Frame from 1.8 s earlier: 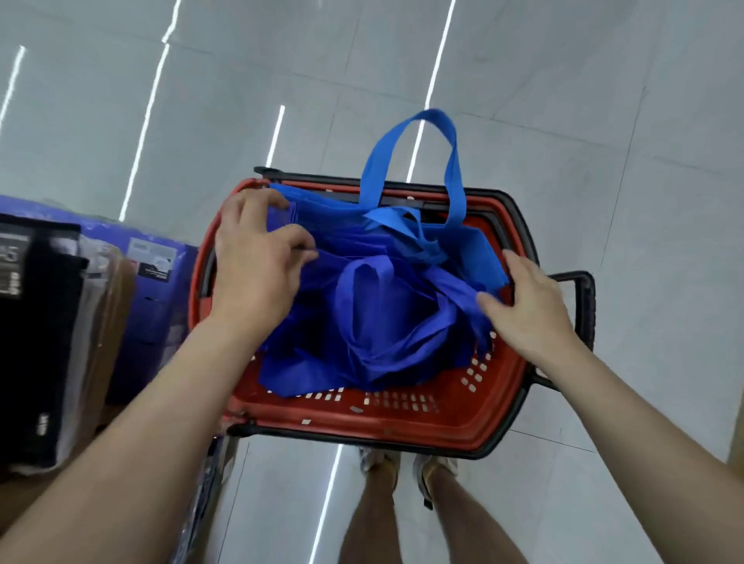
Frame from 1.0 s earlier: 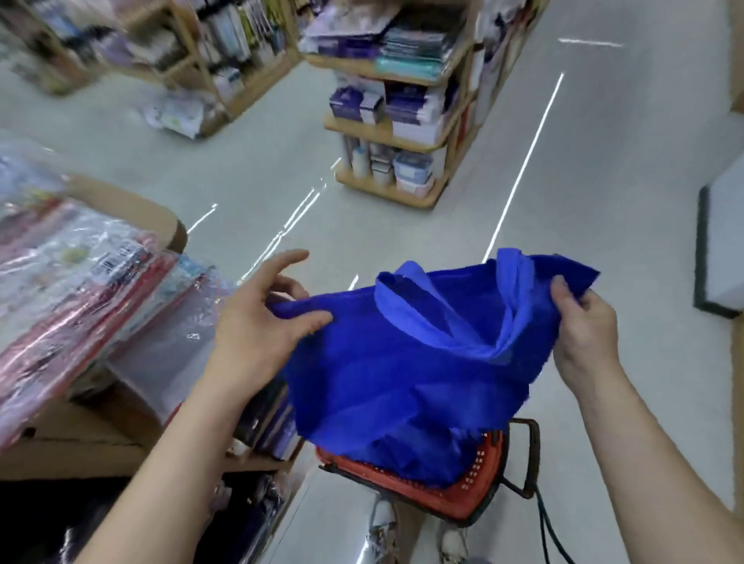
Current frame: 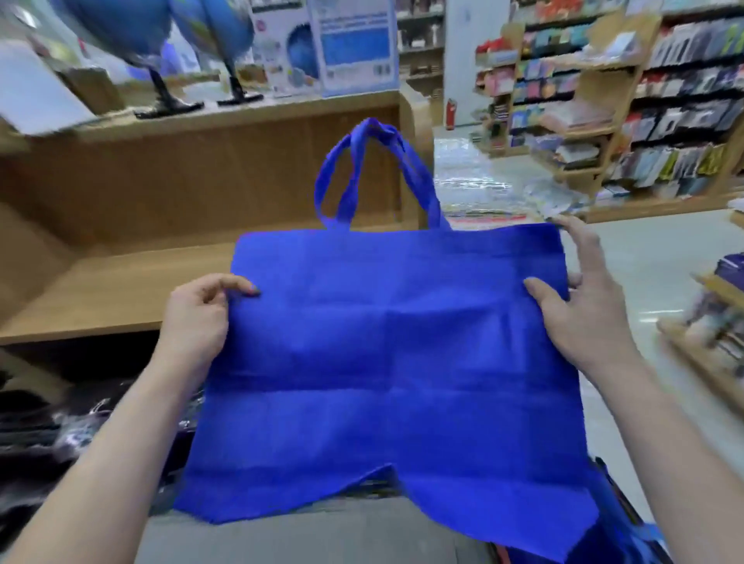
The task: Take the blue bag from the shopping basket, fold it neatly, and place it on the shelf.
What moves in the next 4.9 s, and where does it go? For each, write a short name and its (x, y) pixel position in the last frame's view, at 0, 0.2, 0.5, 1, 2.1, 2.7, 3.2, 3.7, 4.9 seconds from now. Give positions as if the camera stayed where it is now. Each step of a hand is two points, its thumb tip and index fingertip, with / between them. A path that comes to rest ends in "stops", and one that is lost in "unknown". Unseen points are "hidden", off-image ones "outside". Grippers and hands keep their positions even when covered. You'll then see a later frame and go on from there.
dark blue tote bag: (393, 366) (295, 367) (188, 328) (177, 285) (146, 275) (155, 278) (154, 272) (160, 289) (147, 282)
left hand: (217, 303)/(254, 289) (160, 346)/(164, 292) (59, 326)/(37, 267) (85, 269)/(70, 230) (80, 317)/(66, 324) (81, 335)/(102, 315) (76, 308)/(74, 304) (88, 296)/(79, 311) (71, 301)/(74, 300)
right hand: (529, 280)/(550, 218) (407, 265)/(397, 206) (285, 256)/(283, 220) (200, 352)/(183, 313) (202, 296)/(209, 306) (181, 322)/(193, 299) (213, 297)/(213, 291) (227, 284)/(236, 279) (193, 295)/(202, 290)

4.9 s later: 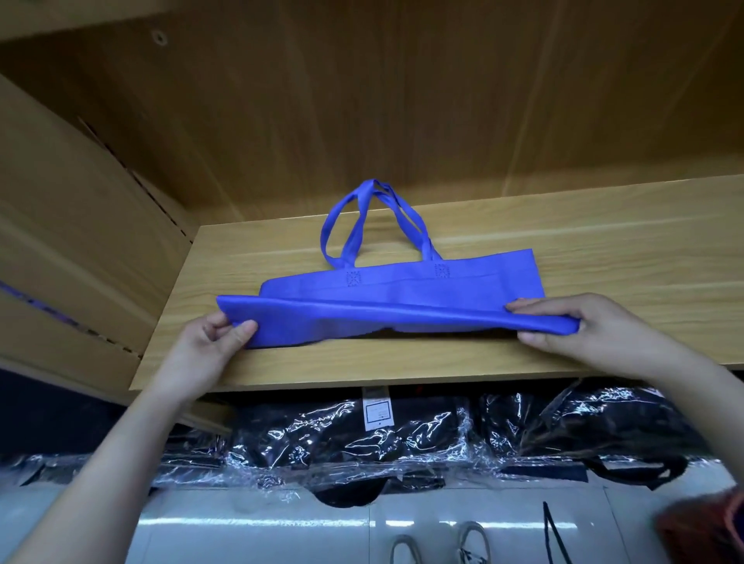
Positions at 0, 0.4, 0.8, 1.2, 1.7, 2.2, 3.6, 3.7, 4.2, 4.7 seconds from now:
dark blue tote bag: (395, 300) (393, 309) (390, 313) (389, 332) (381, 316) (408, 322) (381, 313) (380, 315) (385, 313) (383, 323)
left hand: (256, 326)/(263, 326) (252, 308)/(244, 335) (255, 333)/(275, 294) (311, 390)/(305, 322) (248, 386)/(289, 351) (383, 486)/(394, 362) (381, 353)/(376, 337) (371, 330)/(365, 318) (379, 320)/(340, 280) (374, 347)/(376, 306)
right hand: (520, 342)/(504, 319) (524, 288)/(531, 290) (520, 316)/(485, 271) (473, 352)/(451, 308) (517, 295)/(474, 273) (423, 346)/(394, 330) (382, 307)/(389, 272) (399, 299)/(389, 278) (384, 295)/(378, 272) (365, 339)/(387, 296)

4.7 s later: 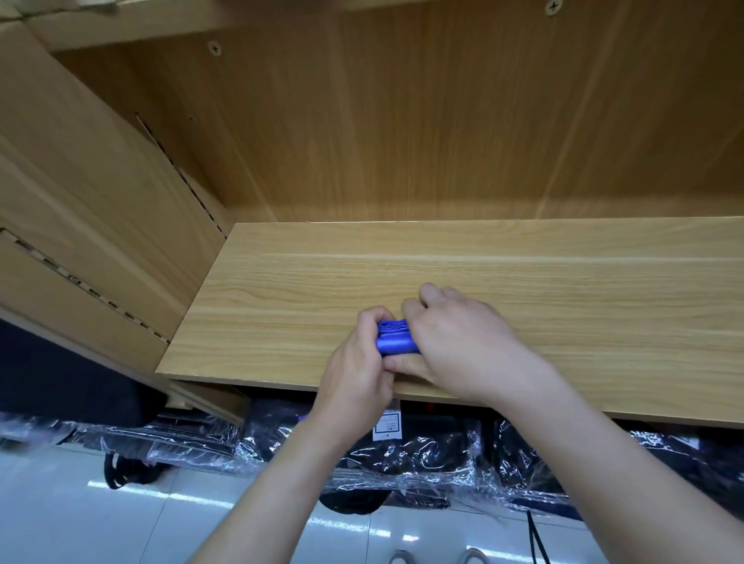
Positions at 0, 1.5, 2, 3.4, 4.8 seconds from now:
dark blue tote bag: (398, 337) (427, 330) (432, 324) (425, 380) (393, 378)
left hand: (387, 360)/(392, 320) (299, 354)/(298, 321) (337, 384)/(344, 375) (317, 331)/(356, 249) (392, 333)/(388, 287)
right hand: (378, 352)/(405, 311) (409, 347)/(439, 307) (417, 348)/(439, 306) (370, 360)/(380, 371) (381, 364)/(359, 309)

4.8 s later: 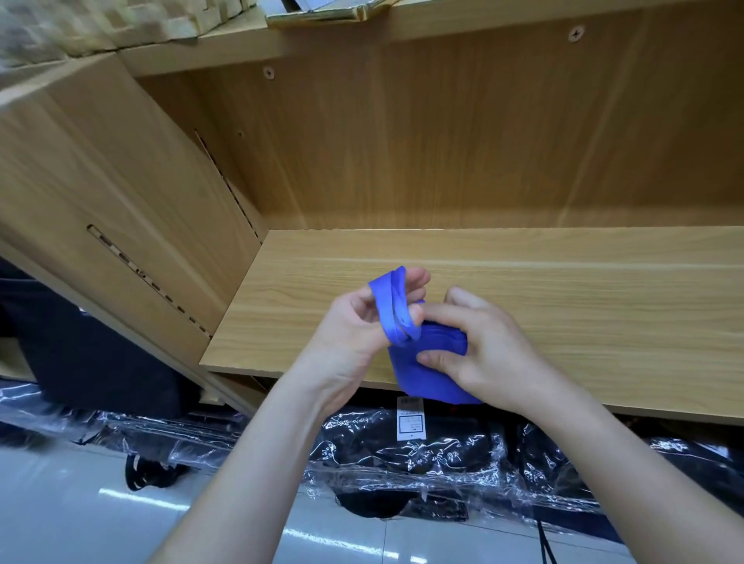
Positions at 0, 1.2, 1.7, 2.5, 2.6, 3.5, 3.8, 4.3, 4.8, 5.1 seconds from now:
dark blue tote bag: (432, 363) (447, 326) (445, 294) (460, 271) (458, 267) (516, 326) (580, 324) outside outside outside
left hand: (437, 318)/(427, 281) (430, 370)/(406, 338) (433, 308)/(405, 306) (448, 310)/(452, 316) (449, 311)/(458, 316) (528, 325)/(518, 285) (577, 314)/(579, 269) outside outside outside
right hand: (418, 353)/(400, 300) (452, 305)/(448, 269) (449, 280)/(478, 258) (466, 271)/(483, 241) (464, 267)/(477, 234) (520, 298)/(506, 248) (576, 322)/(566, 250) outside outside outside

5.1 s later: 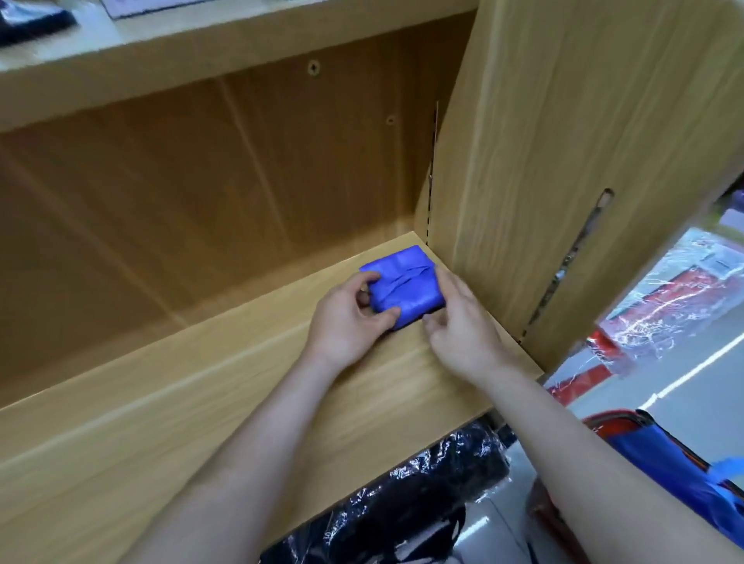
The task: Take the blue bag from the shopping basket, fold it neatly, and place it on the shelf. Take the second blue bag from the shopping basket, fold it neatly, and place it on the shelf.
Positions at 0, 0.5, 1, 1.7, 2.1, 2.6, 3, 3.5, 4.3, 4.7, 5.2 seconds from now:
dark blue tote bag: (403, 285) (395, 251) (402, 249) stops
dark blue tote bag: hidden hidden (633, 530) (633, 530) (633, 530) (665, 524) outside outside outside outside outside
left hand: (396, 307)/(382, 275) (400, 278)/(378, 241) (440, 301)/(443, 305) outside (715, 528)/(723, 511) (742, 502)/(730, 492) outside outside outside outside unknown
right hand: (428, 316)/(435, 267) (434, 318)/(432, 268) (703, 473)/(679, 449) outside outside outside outside outside outside outside outside

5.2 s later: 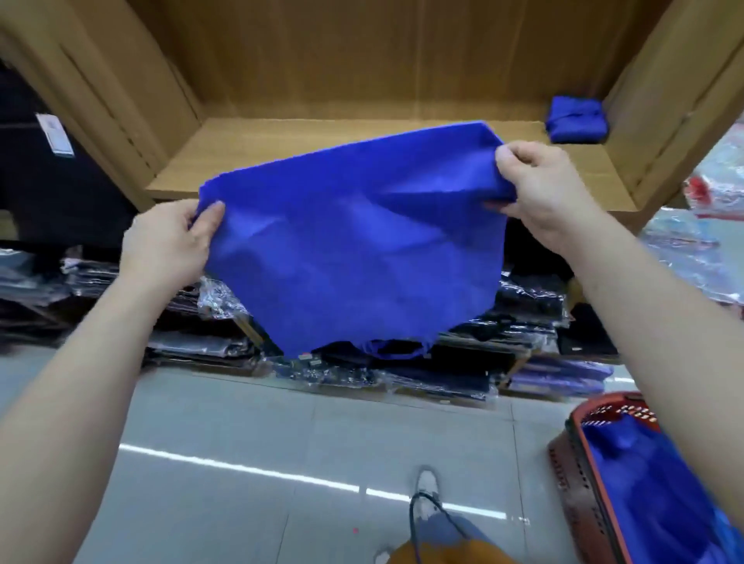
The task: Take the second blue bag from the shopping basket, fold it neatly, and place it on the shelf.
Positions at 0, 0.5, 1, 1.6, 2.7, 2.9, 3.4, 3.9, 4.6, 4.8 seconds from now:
dark blue tote bag: (366, 238) (337, 81) (364, 149) (347, 134) (351, 147) (346, 144) (336, 147) (334, 165) stops
left hand: (217, 199)/(207, 237) (195, 142)/(199, 117) (274, 206)/(290, 167) (253, 179)/(268, 169) (266, 182)/(292, 168) (282, 180)/(291, 166) (250, 179)/(254, 180) (254, 163)/(251, 172) (256, 170)/(254, 158) (261, 176)/(270, 174)
right hand: (492, 148)/(482, 167) (442, 90)/(436, 101) (389, 189)/(386, 174) (401, 182)/(406, 177) (418, 185)/(400, 170) (387, 181)/(394, 172) (406, 181)/(401, 177) (412, 162)/(428, 169) (414, 167)/(431, 156) (391, 176)/(400, 178)

